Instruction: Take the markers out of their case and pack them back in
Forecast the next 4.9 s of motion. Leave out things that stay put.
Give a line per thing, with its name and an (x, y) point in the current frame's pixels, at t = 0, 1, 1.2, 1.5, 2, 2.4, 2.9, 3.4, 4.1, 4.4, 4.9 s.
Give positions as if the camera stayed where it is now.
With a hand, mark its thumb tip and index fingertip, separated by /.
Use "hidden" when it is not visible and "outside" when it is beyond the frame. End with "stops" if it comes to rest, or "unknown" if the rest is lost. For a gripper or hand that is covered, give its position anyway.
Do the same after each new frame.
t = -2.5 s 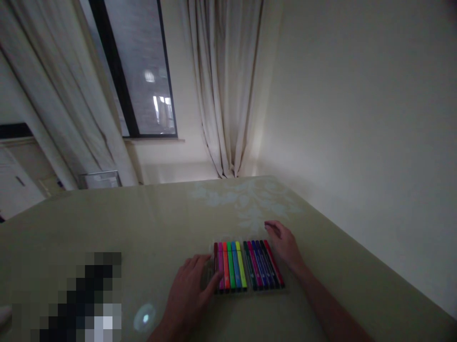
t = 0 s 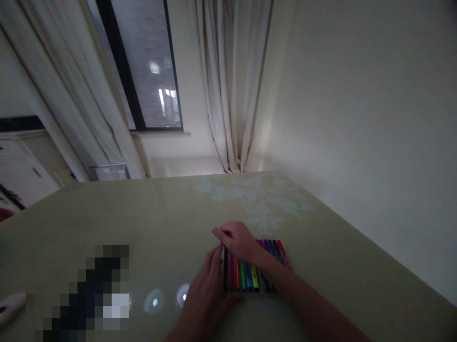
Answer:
magenta marker: (231, 271) (231, 273) (232, 273) (235, 265) (201, 245) (191, 249) (197, 249) stops
bright green marker: (243, 275) (242, 277) (243, 278) (222, 262) (197, 241) (185, 247) (190, 263) stops
brown marker: (226, 269) (227, 273) (228, 273) (231, 263) (207, 253) (198, 249) (192, 266) stops
orange marker: (236, 273) (237, 275) (237, 276) (241, 269) (201, 249) (184, 240) (183, 256) stops
yellow marker: (254, 276) (254, 276) (254, 276) (254, 276) (254, 276) (255, 274) (252, 270) (254, 267) (180, 240) (177, 255) (177, 255)
light blue marker: (248, 276) (248, 276) (248, 276) (248, 276) (248, 276) (249, 267) (246, 269) (249, 264) (175, 243) (171, 258) (171, 258)
left hand: (230, 290)/(223, 243) (233, 291)/(230, 256) (233, 292)/(229, 258) (238, 293)/(231, 251) (202, 252)/(203, 248) (192, 253)/(186, 246) (239, 300)/(243, 283) (240, 295)/(239, 263) (174, 247)/(169, 241) (215, 270)/(216, 253) (233, 295)/(239, 276)
right hand: (215, 229)/(226, 243) (204, 251)/(220, 251) (203, 244)/(218, 252) (219, 217)/(230, 236) (217, 223)/(215, 221) (240, 244)/(243, 244) (237, 243)/(240, 243) (256, 230)/(256, 245) (255, 229)/(253, 241) (255, 229)/(254, 241) (252, 230)/(250, 242)

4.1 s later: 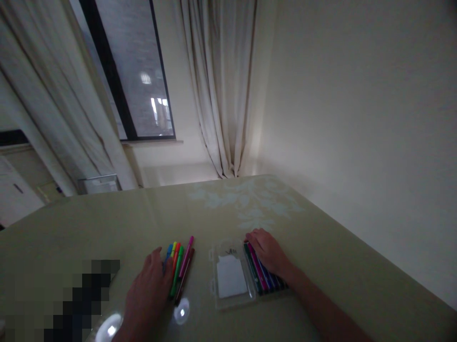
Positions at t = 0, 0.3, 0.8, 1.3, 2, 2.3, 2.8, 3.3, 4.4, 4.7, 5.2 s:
yellow marker: (174, 250) (171, 266) stops
light blue marker: (169, 254) (165, 269) stops
dark green marker: (252, 269) (252, 269) (251, 269) (255, 272) (253, 272) (253, 272) (254, 274) (257, 278) (220, 278) (209, 278) hidden
red marker: (269, 255) (269, 255) (269, 255) (269, 255) (269, 255) (269, 255) (269, 255) (269, 255) (269, 255) (273, 262) (278, 267)
deep pink marker: (258, 269) (258, 269) (257, 271) (260, 274) (259, 274) (259, 274) (259, 276) (263, 281) (227, 263) (218, 258) (188, 262)
navy marker: (272, 279) (272, 279) (270, 278) (272, 280) (271, 279) (271, 279) (271, 282) (276, 285) (234, 259) (223, 253) (159, 256)
left hand: (167, 258)/(162, 252) (209, 277)/(210, 261) (228, 302)/(233, 282) stops
right hand: (247, 233)/(247, 246) (248, 233)/(247, 246) (244, 235)/(243, 247) (246, 232)/(250, 243) (244, 237)/(250, 248) (243, 238)/(248, 247) (244, 245)/(245, 245) (243, 235)/(255, 250) (245, 330)/(243, 335) (248, 248)/(238, 241) (260, 237)/(264, 245)

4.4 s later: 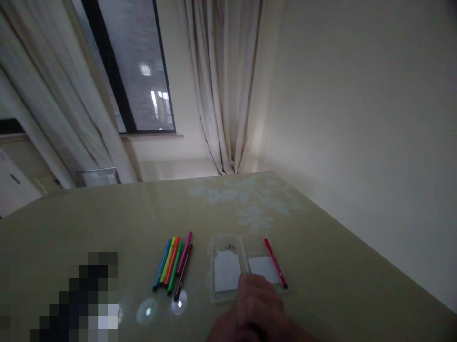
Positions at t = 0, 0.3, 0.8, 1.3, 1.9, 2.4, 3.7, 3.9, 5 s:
clear plastic marker case: (245, 267) (245, 267) (245, 267) (245, 267) (240, 264) (238, 266) (241, 264) (241, 263) (255, 246)
bright green marker: (175, 267) (175, 267) (175, 267) (175, 267) (175, 267) (175, 267) (178, 253) (178, 251) (178, 257)
orange marker: (171, 262) (171, 262) (171, 262) (171, 262) (171, 262) (171, 262) hidden hidden (177, 251)
dark green marker: (218, 274) (207, 274) hidden hidden hidden hidden hidden hidden hidden
red marker: (276, 263) (276, 264) (277, 265) (276, 263) (277, 267) (238, 277) (180, 238) (180, 238) (179, 243)
deep pink marker: (228, 260) (218, 254) (184, 258) (156, 261) (158, 254) stops
navy marker: (233, 256) (222, 250) (157, 250) (155, 255) (152, 262) (152, 262) hidden hidden hidden
right hand: (244, 331)/(241, 334) (248, 246)/(237, 238) (259, 234)/(263, 242) (261, 232)/(263, 239) (256, 226)/(269, 238) (234, 242)/(241, 258) (214, 297)/(213, 278) (213, 307)/(215, 282) (231, 270)/(233, 257)

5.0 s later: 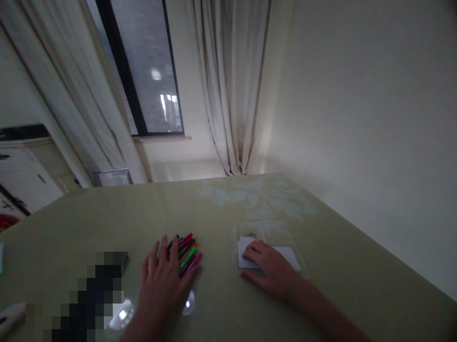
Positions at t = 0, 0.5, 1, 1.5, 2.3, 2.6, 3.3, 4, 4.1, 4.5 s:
clear plastic marker case: (267, 251) (272, 237) (275, 239) (290, 249) stops
magenta marker: (193, 264) (191, 259) (193, 263) (200, 266) (215, 266) (228, 288) (221, 295) stops
bright green marker: (188, 258) (185, 257) (191, 257) (185, 263) (175, 272) (175, 272) (206, 264) (222, 286) (211, 293) (211, 293)
brown marker: (161, 283) (161, 283) (161, 283) (161, 283) (161, 283) (161, 283) (161, 283) (161, 283) (154, 295) (204, 263)
orange marker: (188, 253) (184, 255) (191, 252) (182, 262) stops
red marker: (189, 244) (186, 246) hidden hidden (177, 252) stops
navy marker: hidden (180, 236) (167, 244) stops
magenta marker cap: hidden hidden hidden hidden (245, 223) (242, 236) stops
bright green marker cap: hidden hidden hidden hidden hidden hidden (215, 260) (244, 239) stops
left hand: (193, 262)/(177, 241) (188, 257)/(176, 237) (196, 259)/(192, 258) (205, 259)/(201, 260) (218, 268)/(220, 268) (229, 285)/(230, 287) (205, 266)/(207, 267) (216, 276)/(215, 283) (202, 266)/(203, 273) (201, 265)/(203, 267)
right hand: (242, 275)/(243, 261) (258, 257)/(255, 252) (257, 268)/(268, 264) (265, 253)/(276, 255) (242, 221)/(242, 224) (240, 237)/(239, 238) (215, 264)/(210, 260) (245, 239)/(242, 238) (246, 239)/(243, 238) (226, 253)/(225, 246)

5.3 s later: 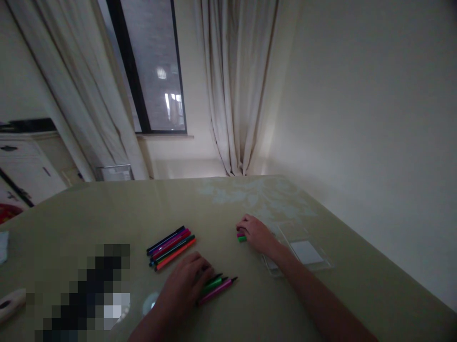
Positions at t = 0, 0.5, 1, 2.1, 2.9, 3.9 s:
brown marker: (212, 279) (201, 285) stops
orange marker: (176, 255) (176, 255) hidden (207, 255) (194, 276) (194, 276)
yellow marker: hidden (192, 239) (192, 239) (192, 239) (187, 246) (195, 258)
dark green marker: (174, 251) (193, 245) (193, 243) (197, 281) stops
dark green marker cap: hidden (201, 240) (245, 214) hidden hidden (244, 241)
orange marker cap: hidden hidden hidden (216, 251) (231, 230) (231, 231)
yellow marker cap: hidden hidden hidden (193, 241) (193, 240) (239, 223)
left hand: (209, 265)/(209, 272) (187, 250)/(189, 248) (194, 250)/(197, 246) (204, 258)/(206, 260) (182, 252)/(182, 248) (195, 257)/(193, 262)
right hand: (241, 228)/(236, 231) (225, 236)/(220, 229) (243, 220)/(238, 220) (216, 252)/(214, 253) (234, 230)/(229, 232) (239, 223)/(235, 222)

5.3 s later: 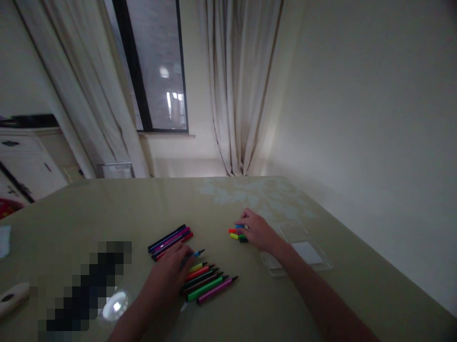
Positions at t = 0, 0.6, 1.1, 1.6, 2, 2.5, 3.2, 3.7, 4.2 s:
light blue marker: (194, 256) (189, 267) stops
red marker: (175, 245) (182, 241) (185, 243) (200, 247) (189, 245) (185, 264) stops
purple marker: (171, 243) (171, 243) (171, 243) (171, 243) (171, 243) (180, 235) (205, 249) (182, 258) (182, 260)
deep pink marker: (173, 240) (173, 240) (173, 240) (173, 240) (173, 240) (173, 240) (173, 240) (173, 240) (184, 238)
light blue marker cap: (239, 226) (237, 239) (236, 239) (234, 238) (234, 238) (234, 238) hidden hidden hidden
red marker cap: hidden hidden (193, 238) (210, 243) (233, 224) (241, 235) hidden hidden hidden
purple marker cap: hidden hidden hidden hidden hidden hidden (221, 241) (233, 238) (234, 241)
left hand: (193, 254)/(193, 258) (171, 246)/(173, 246) (174, 248)/(176, 249) (190, 249)/(193, 251) (191, 247)/(194, 250) (178, 245)/(180, 245) (198, 252)/(202, 251) (180, 251)/(180, 256) (178, 244)/(178, 246)
right hand: (238, 228)/(235, 226) (237, 241)/(235, 234) (236, 242)/(230, 233) (221, 242)/(218, 232) (229, 227)/(225, 228) (245, 243)/(242, 243) (221, 240)/(217, 243) (233, 243)/(232, 242) (219, 244)/(217, 230)

